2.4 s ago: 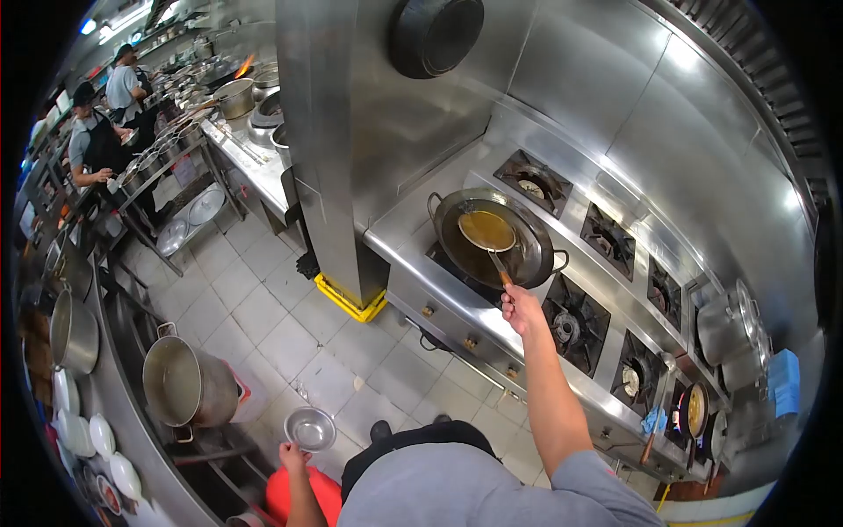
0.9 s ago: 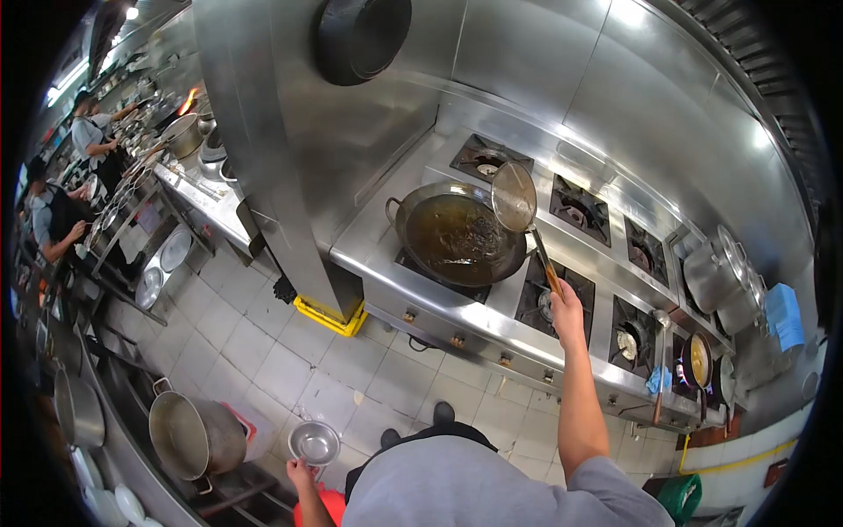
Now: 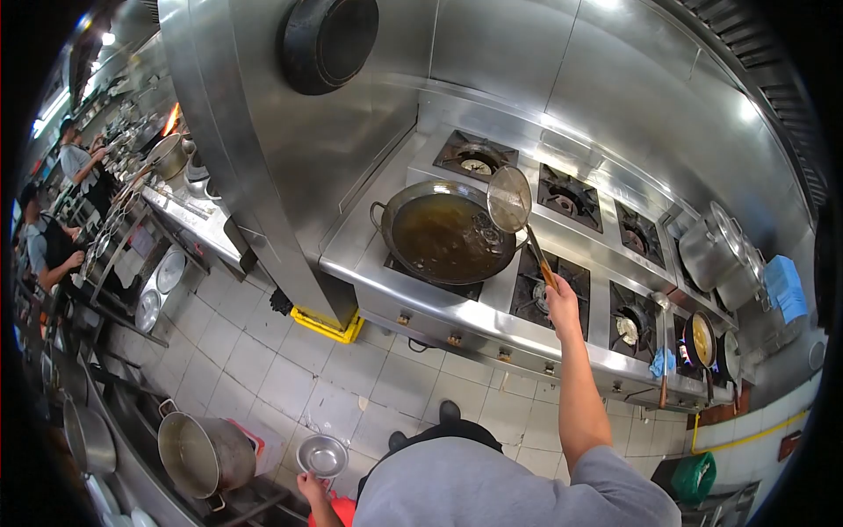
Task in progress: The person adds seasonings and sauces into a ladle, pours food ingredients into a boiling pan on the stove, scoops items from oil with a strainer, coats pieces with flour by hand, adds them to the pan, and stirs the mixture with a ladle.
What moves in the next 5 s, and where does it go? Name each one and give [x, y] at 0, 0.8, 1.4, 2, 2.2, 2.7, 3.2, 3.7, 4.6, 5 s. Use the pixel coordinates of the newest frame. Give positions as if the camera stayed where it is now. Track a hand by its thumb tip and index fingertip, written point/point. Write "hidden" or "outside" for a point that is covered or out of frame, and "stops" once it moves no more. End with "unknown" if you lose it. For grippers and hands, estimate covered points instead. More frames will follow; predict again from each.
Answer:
mesh strainer with wooden handle: [511, 203] [504, 215] [500, 222] [489, 226] [488, 226] [489, 226] [506, 205] [492, 228] [480, 220] [464, 198]
small steel bowl: [321, 456] [323, 459] [324, 462] [325, 462] [325, 462] [327, 462] [328, 458] [324, 452] [354, 310] [409, 241]
clump of dark fried bits: hidden hidden hidden hidden hidden hidden hidden hidden [459, 225] [447, 205]
left hand: [310, 466]/[306, 470] [311, 469]/[308, 472] [312, 471]/[311, 475] [315, 472]/[313, 477] [316, 473]/[314, 477] [315, 473]/[313, 477] [317, 469]/[317, 473] [314, 464]/[314, 469] [332, 327]/[331, 331] [387, 245]/[384, 246]
right hand: [547, 285]/[548, 273] [541, 277]/[538, 271] [537, 281]/[534, 277] [529, 284]/[526, 280] [529, 285]/[525, 281] [530, 285]/[527, 279] [537, 277]/[534, 269] [527, 286]/[523, 280] [526, 299]/[522, 292] [535, 306]/[536, 290]

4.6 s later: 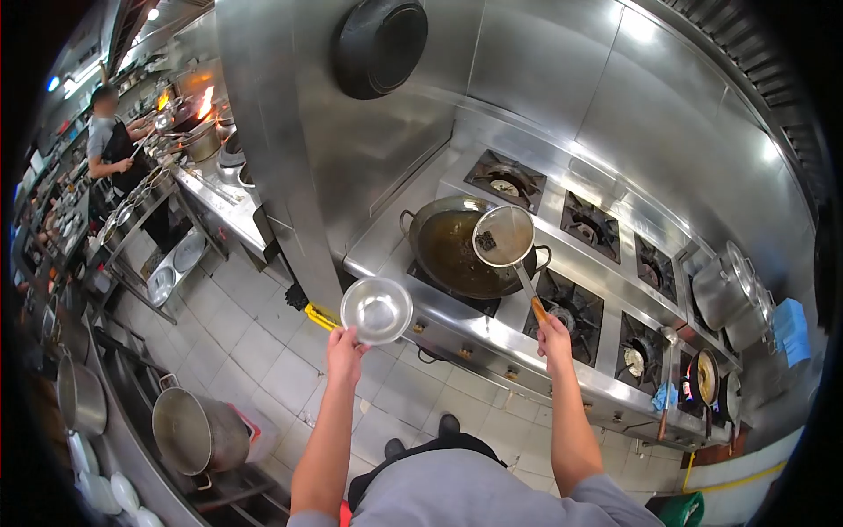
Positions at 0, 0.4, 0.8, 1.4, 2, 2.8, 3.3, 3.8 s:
mesh strainer with wooden handle: [504, 238] [492, 216] [523, 225] [520, 239] [473, 250] stops
small steel bowl: [375, 311] [436, 251] [450, 248] [333, 397] [398, 396] [671, 507] outside outside
clump of dark fried bits: [486, 241] [477, 220] [455, 255] [345, 399] [405, 394] [672, 510] outside outside
left hand: [352, 324]/[350, 328] [415, 252]/[412, 253] [428, 253]/[425, 255] [316, 411]/[311, 414] [371, 410]/[368, 412] [665, 498]/[665, 497] outside [635, 521]/[631, 519]
right hand: [542, 319]/[539, 312] [551, 325]/[552, 310] [559, 320]/[557, 310] [538, 316]/[544, 304] [532, 358]/[519, 360] outside outside outside

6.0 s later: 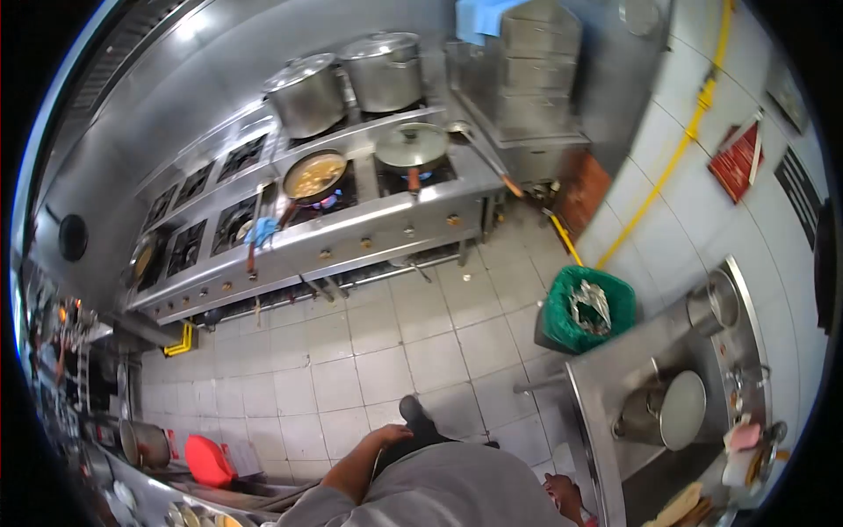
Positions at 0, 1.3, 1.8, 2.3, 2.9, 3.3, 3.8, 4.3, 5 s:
white plastic bin of dry noodles: hidden hidden hidden hidden hidden hidden hidden [269, 499] [258, 483]
left hand: [413, 434]/[412, 431] [312, 421]/[315, 424] [282, 387]/[279, 384] [238, 398]/[240, 393] [197, 408]/[197, 411] [212, 426]/[214, 425] [267, 501]/[269, 503] [269, 504]/[270, 504] [257, 475]/[260, 472]
right hand: [544, 470]/[540, 480] [373, 302]/[377, 304] [292, 338]/[299, 341] [231, 360]/[235, 360] [184, 391]/[189, 387] [195, 425]/[200, 429] [215, 459]/[215, 470] [214, 458]/[214, 468] [245, 489]/[246, 498]

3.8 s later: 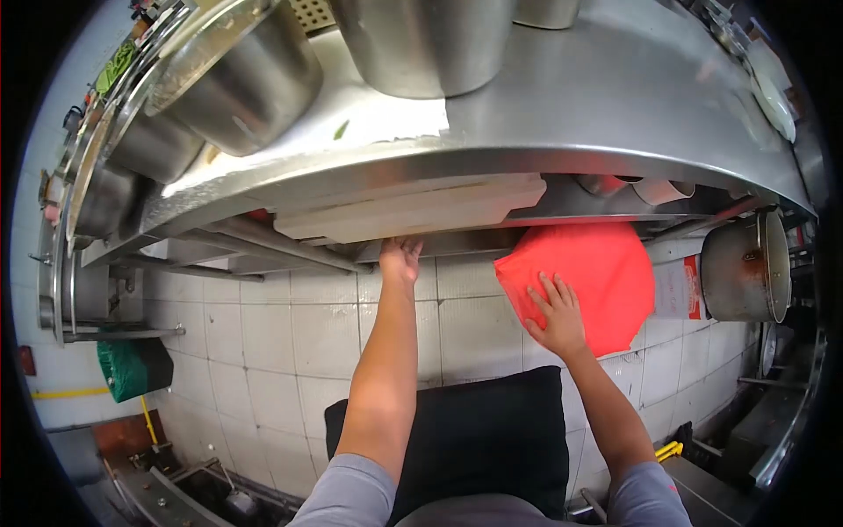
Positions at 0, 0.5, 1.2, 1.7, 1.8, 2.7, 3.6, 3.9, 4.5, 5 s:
white plastic bin of dry noodles: hidden [410, 230] [404, 269] [408, 283] [408, 285] [393, 298] [417, 284] [417, 286] [414, 287] [415, 275]
white tub of pale crumbs: hidden hidden [436, 268] [438, 287] [439, 286] [431, 281] [534, 269] [563, 190] [557, 177] [557, 177]
left hand: [391, 227]/[400, 221] [392, 219]/[400, 218] [397, 294]/[401, 297] [401, 323]/[404, 328] [400, 324]/[403, 329] [401, 344]/[362, 331] [417, 332]/[396, 291] [417, 332]/[397, 291] [418, 332]/[399, 294] [421, 321]/[402, 285]
right hand: [530, 318]/[532, 286] [531, 320]/[534, 292] [445, 248]/[443, 222] [456, 260]/[456, 255] [455, 260]/[456, 257] [451, 254]/[451, 244] [568, 238]/[559, 226] [608, 181]/[604, 169] [442, 275]/[444, 250] [420, 253]/[431, 226]

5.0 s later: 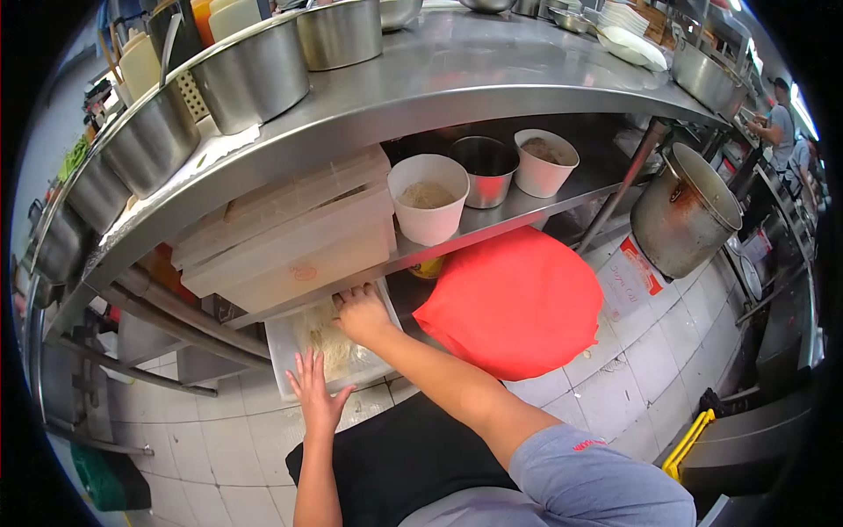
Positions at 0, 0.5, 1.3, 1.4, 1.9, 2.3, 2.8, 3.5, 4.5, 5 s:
white plastic bin of dry noodles: [332, 340] [322, 307] hidden hidden hidden hidden hidden hidden hidden hidden
white tub of pale crumbs: [428, 199] [428, 199] [446, 222] [464, 239] outside hidden hidden hidden hidden hidden
left hand: [352, 387]/[320, 351] [325, 310]/[301, 290] [268, 508]/[266, 505] outside/[287, 519] unknown
right hand: [335, 320]/[340, 292] [332, 311]/[338, 290] [468, 205]/[471, 208] [501, 245]/[504, 248] outside unknown

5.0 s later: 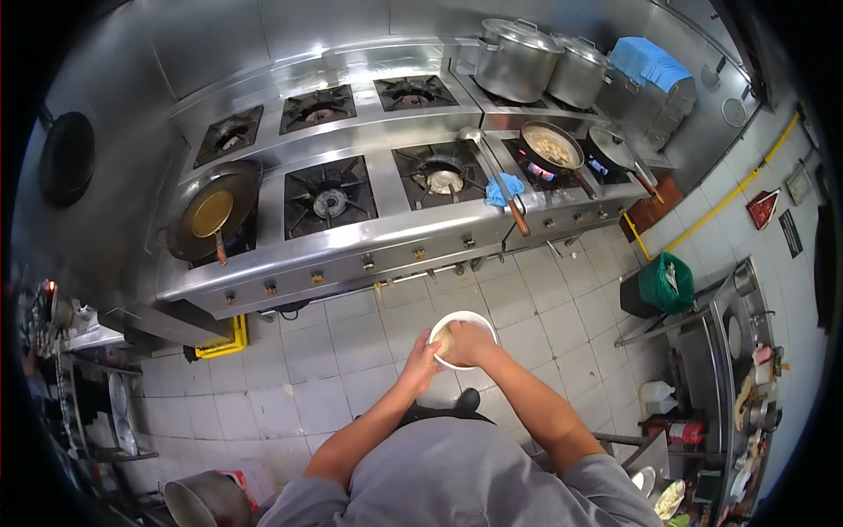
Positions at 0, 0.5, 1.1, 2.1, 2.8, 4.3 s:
white tub of pale crumbs: [462, 340] [453, 350] [453, 348] [464, 343] [460, 332] [456, 318]
left hand: [440, 339]/[432, 327] [430, 349]/[432, 341] [433, 345]/[436, 338] [442, 340]/[440, 333] [439, 330]/[434, 321] [433, 317]/[422, 305]
right hand: [443, 353]/[457, 324] [431, 360]/[438, 340] [445, 345]/[445, 334] [443, 347]/[458, 328] [449, 327]/[453, 320] [445, 311]/[447, 305]

